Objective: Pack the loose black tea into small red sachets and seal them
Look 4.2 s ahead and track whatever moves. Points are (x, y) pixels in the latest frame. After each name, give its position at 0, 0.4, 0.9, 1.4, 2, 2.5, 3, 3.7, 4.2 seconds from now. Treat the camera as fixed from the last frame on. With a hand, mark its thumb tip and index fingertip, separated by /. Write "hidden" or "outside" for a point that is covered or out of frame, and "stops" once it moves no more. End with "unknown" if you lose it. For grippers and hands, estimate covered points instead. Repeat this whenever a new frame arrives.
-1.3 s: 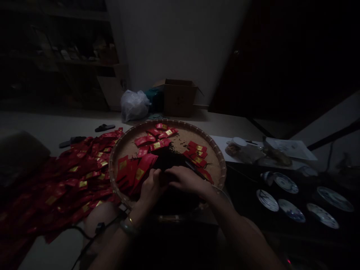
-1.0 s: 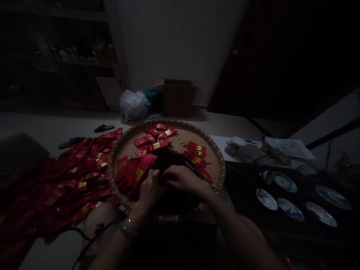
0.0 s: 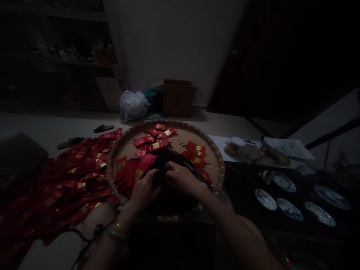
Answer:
left hand: (159, 183)/(159, 172) (157, 178)/(159, 173) (160, 178)/(156, 162) (160, 178)/(162, 164) (155, 176)/(159, 168) (155, 174)/(159, 166) (161, 181)/(161, 185) (170, 190)/(169, 177) (169, 185)/(167, 169)
right hand: (167, 180)/(167, 180) (166, 180)/(164, 181) (165, 182)/(163, 182) (165, 182)/(161, 181) (166, 181)/(160, 181) (165, 182)/(162, 182) (167, 181)/(166, 182) (171, 176)/(167, 172) unknown

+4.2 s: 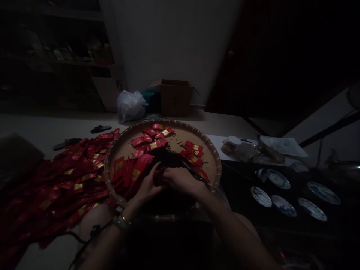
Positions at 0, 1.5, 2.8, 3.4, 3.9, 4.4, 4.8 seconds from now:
small red tea sachet with gold label: (159, 178) hidden (160, 185) (160, 183) (162, 184) (162, 188) (163, 191)
left hand: (166, 185)/(164, 169) (160, 183)/(162, 183) (160, 183)/(159, 185) (159, 181)/(157, 167) (159, 174)/(152, 175) (162, 178)/(162, 176) (163, 174)/(163, 170)

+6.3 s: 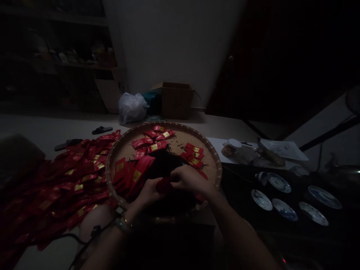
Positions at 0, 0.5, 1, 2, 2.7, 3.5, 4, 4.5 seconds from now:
left hand: (167, 191)/(165, 189) (162, 183)/(165, 184) (161, 181)/(162, 175) (162, 178)/(164, 179) (161, 178)/(163, 180) (159, 178)/(159, 181) (158, 176)/(160, 176) (161, 177)/(161, 170)
right hand: (170, 185)/(171, 185) (169, 181)/(169, 182) (169, 178)/(169, 179) (169, 174)/(170, 176) (168, 170)/(171, 173) (165, 183)/(165, 179) (164, 179)/(161, 178) (164, 175)/(165, 175)

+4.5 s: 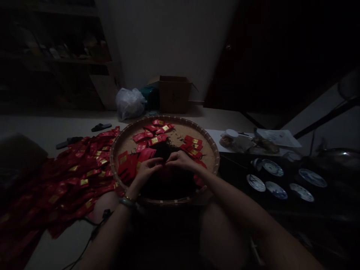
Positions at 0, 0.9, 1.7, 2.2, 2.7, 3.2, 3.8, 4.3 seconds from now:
small red tea sachet with gold label: (166, 173) (163, 170) (160, 179) (161, 168) (166, 178) (167, 178) (159, 173) (160, 173)
left hand: (162, 166)/(162, 160) (165, 187)/(163, 183) (165, 167)/(164, 166) (168, 177)/(165, 173) (168, 188)/(169, 180) (163, 179)/(168, 176) (153, 175)/(158, 167) (154, 174)/(159, 174)
right hand: (165, 164)/(166, 164) (165, 157)/(167, 160) (164, 165)/(166, 167) (167, 157)/(164, 161) (172, 180)/(170, 179) (169, 179)/(169, 180) (173, 167)/(170, 163) (163, 170)/(160, 166)

